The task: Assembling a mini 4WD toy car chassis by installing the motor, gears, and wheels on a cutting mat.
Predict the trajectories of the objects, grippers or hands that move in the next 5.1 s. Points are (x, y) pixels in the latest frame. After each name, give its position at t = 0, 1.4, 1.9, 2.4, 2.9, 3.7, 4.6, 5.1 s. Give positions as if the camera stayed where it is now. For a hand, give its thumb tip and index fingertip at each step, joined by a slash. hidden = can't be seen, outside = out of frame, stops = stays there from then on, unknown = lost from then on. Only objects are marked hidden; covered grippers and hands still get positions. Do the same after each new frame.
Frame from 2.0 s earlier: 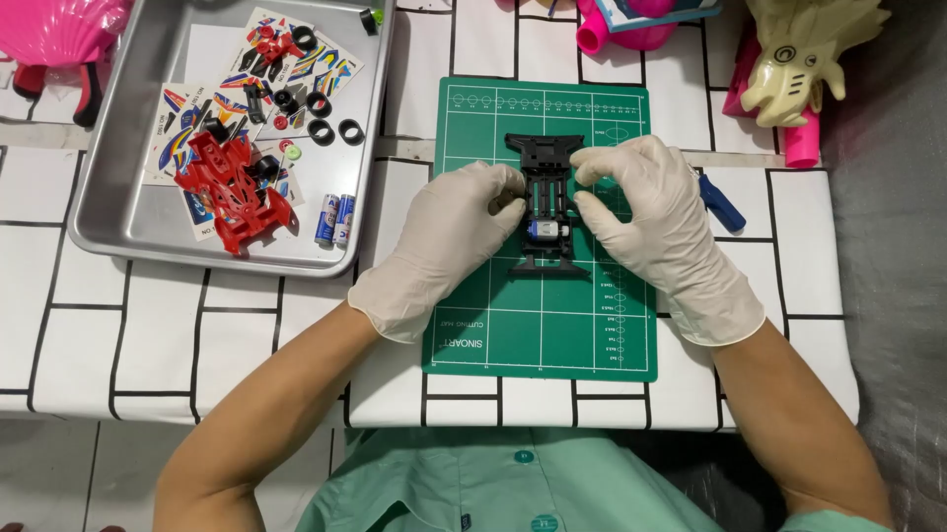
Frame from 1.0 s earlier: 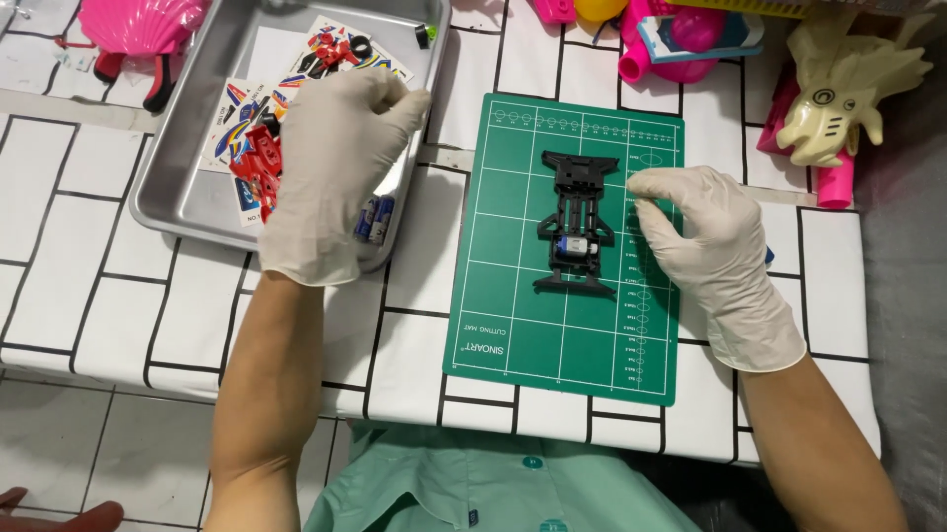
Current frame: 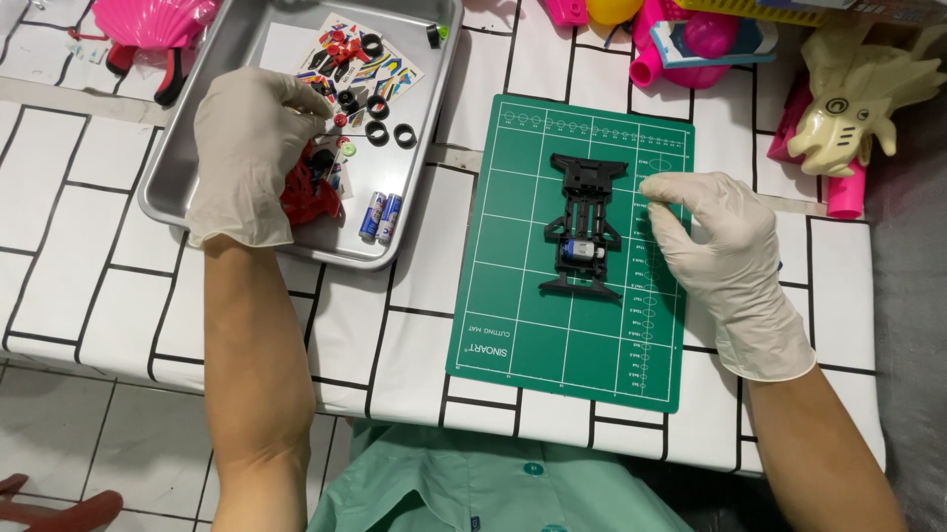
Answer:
black wheel hub: (348, 100) (348, 100) (348, 100) (348, 100) (348, 100) (348, 100) (348, 100) (441, 113)
thin metal axle: (343, 136) hidden hidden hidden hidden (484, 136) (645, 199) (655, 182)
left hand: (312, 127)/(327, 114) (313, 135)/(340, 134) (312, 130)/(335, 131) (308, 139)/(333, 136) (302, 146)/(328, 128) (471, 130)/(480, 129) (502, 97)/(500, 104) (340, 114)/(364, 95)
right hand: (657, 196)/(650, 188) (657, 197)/(653, 188) (656, 197)/(651, 189) (656, 197)/(652, 188) (656, 198)/(650, 188) (633, 215)/(638, 179) (653, 194)/(650, 185) (663, 190)/(651, 183)

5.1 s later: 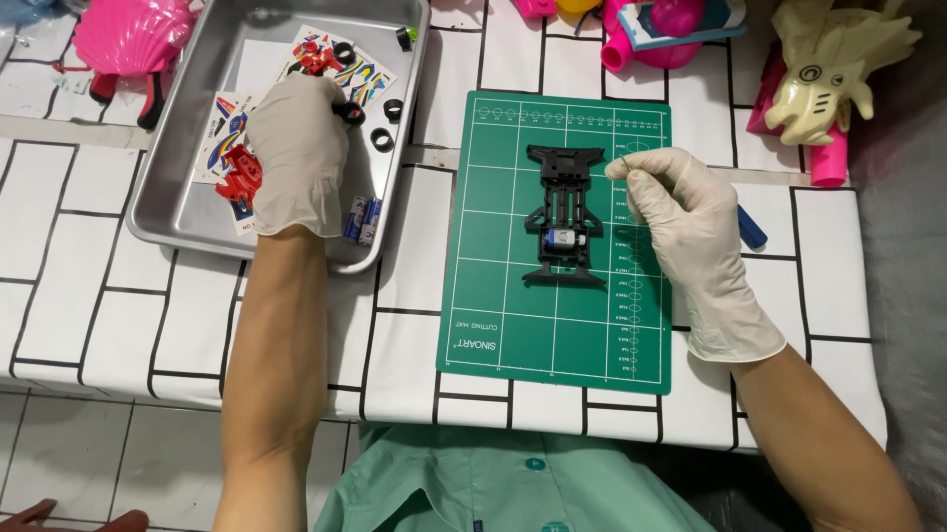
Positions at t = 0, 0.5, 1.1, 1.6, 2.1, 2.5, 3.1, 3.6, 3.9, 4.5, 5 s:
black wheel hub: (405, 115) (535, 121) (577, 183) (583, 189) (585, 199) (586, 207) (583, 202) (582, 206) (583, 204) (581, 202) (578, 210)
thin metal axle: (623, 166) (622, 171) (595, 198) (595, 201) (599, 205) (597, 208) (594, 213) (593, 212) (593, 211) (592, 210) hidden
left hand: (318, 124)/(340, 104) (556, 144)/(550, 107) (589, 192)/(596, 159) (596, 209)/(596, 169) (594, 215)/(599, 175) (597, 219)/(609, 189) (597, 224)/(599, 182) (600, 232)/(604, 184) (594, 220)/(606, 184) (583, 222)/(595, 183) (589, 226)/(602, 186)
right hand: (632, 174)/(620, 168) (630, 175)/(622, 168) (596, 193)/(590, 184) (601, 196)/(590, 195) (606, 201)/(594, 207) (607, 216)/(586, 212) (614, 206)/(593, 194) (597, 212)/(589, 210) (602, 208)/(593, 209) (615, 204)/(596, 203) (594, 211)/(586, 207)

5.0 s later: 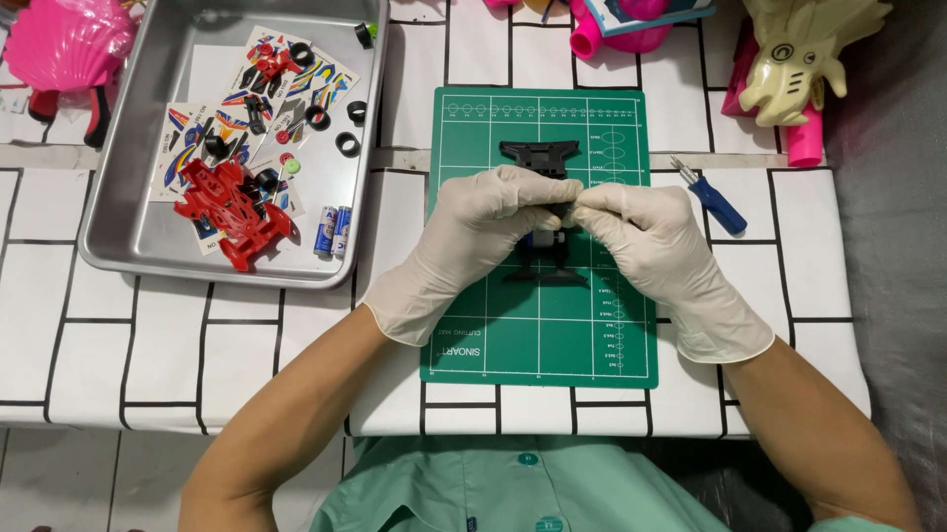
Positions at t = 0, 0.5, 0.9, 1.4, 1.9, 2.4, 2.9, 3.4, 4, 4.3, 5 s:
left hand: (572, 224)/(583, 182) (565, 223)/(569, 182) (568, 226)/(569, 197) (573, 235)/(582, 195) (566, 234)/(580, 205) (565, 225)/(570, 187) (567, 231)/(576, 188) (562, 228)/(572, 185) (571, 224)/(574, 178) (571, 210)/(566, 162) (565, 219)/(568, 162)

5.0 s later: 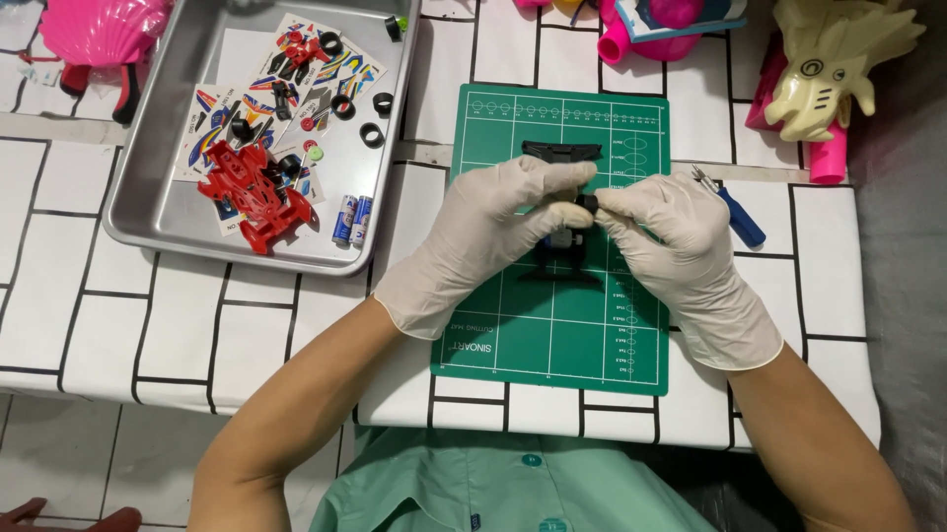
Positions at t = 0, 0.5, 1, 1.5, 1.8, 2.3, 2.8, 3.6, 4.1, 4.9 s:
black rubber tire: (371, 134) (371, 134) (369, 127) (572, 171) (585, 194) (590, 200) (591, 207) stops
left hand: (586, 219)/(592, 163) (361, 126)/(366, 100) (362, 140)/(370, 124) (566, 192)/(575, 152) (584, 214)/(597, 172) (591, 222)/(599, 180) stops

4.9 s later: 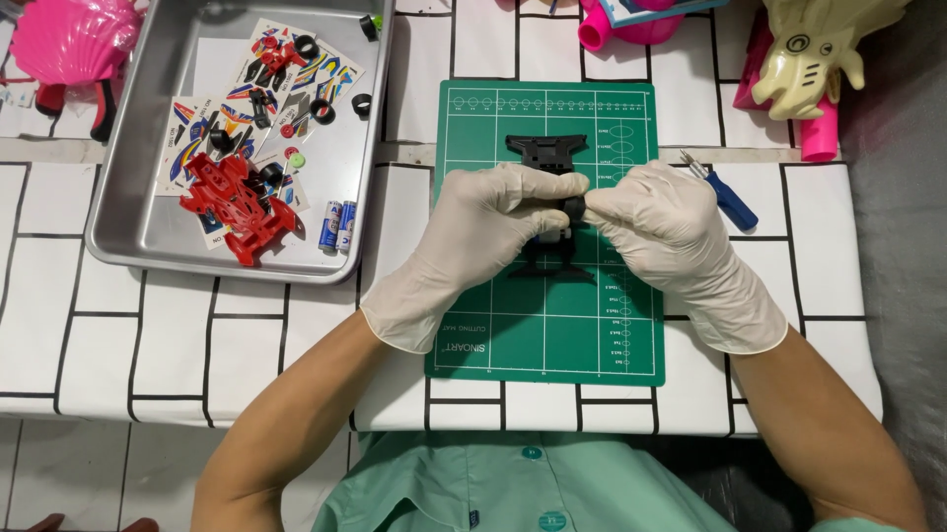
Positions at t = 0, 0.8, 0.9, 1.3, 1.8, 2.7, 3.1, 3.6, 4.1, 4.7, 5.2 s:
black wheel hub: (574, 208) (574, 210) (573, 210) (573, 213) (571, 211) (569, 215) (568, 214) (558, 174) (590, 171) (621, 156) (622, 153)
black rubber tire: (573, 208) (574, 210) (573, 210) (572, 213) (571, 211) (567, 215) (567, 214) (558, 174) (590, 171) (621, 156) (622, 153)
thin metal axle: hidden hidden hidden hidden hidden hidden hidden (604, 177) (614, 163) (636, 149) (632, 134)
left hand: (577, 223)/(582, 181) (579, 228)/(581, 183) (577, 224)/(576, 181) (575, 228)/(581, 188) (579, 233)/(580, 184) (576, 237)/(577, 192) (579, 236)/(577, 192) (569, 181)/(572, 139) (557, 172)/(565, 139) (530, 155)/(541, 129) (372, 59)/(380, 36)
right hand: (587, 200)/(575, 196) (586, 201)/(586, 201) (584, 201)/(580, 207) (581, 205)/(583, 210) (577, 202)/(604, 221) (576, 199)/(593, 202) (573, 212)/(568, 206) (599, 182)/(605, 158) (618, 156)/(621, 144) (647, 132)/(642, 137) (651, 143)/(638, 130)

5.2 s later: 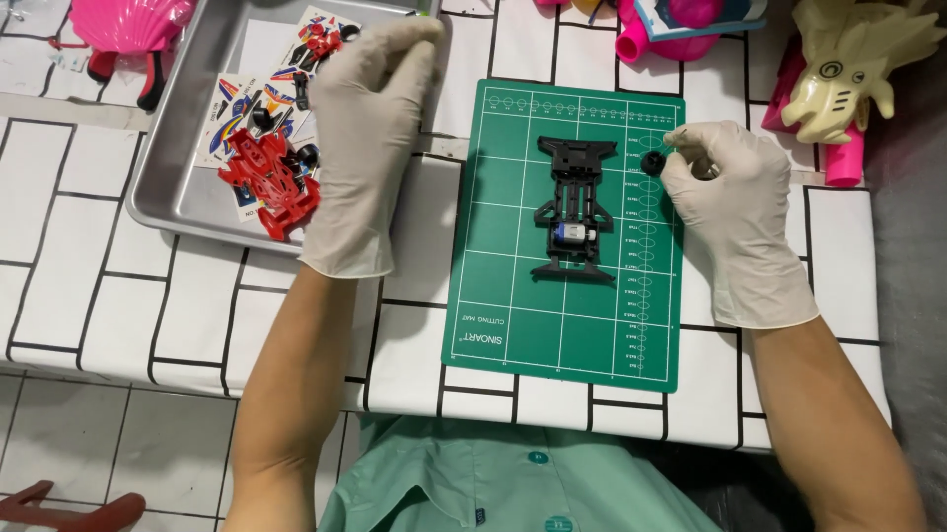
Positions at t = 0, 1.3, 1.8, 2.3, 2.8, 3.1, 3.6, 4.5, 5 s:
thin metal axle: hidden hidden hidden (367, 124) (547, 179) (612, 206) (627, 180) (633, 174) (636, 177)
black wheel hub: (306, 155) (306, 155) (306, 155) (306, 155) (306, 155) (306, 155) (355, 138) (436, 111) (635, 140)
left hand: (426, 48)/(436, 26) (305, 150)/(301, 141) (310, 131)/(310, 126) (361, 87)/(359, 87) (544, 149)/(535, 148) (606, 191)/(601, 191) (404, 126)/(408, 118) (427, 124)/(448, 106) (619, 166)/(632, 122)
right hand: (680, 154)/(669, 140) (732, 131)/(715, 116) (731, 133)/(714, 120) (705, 143)/(686, 134) (610, 197)/(620, 177) (581, 233)/(591, 195) (622, 194)/(617, 183) (640, 181)/(628, 178) (640, 175)/(630, 173)

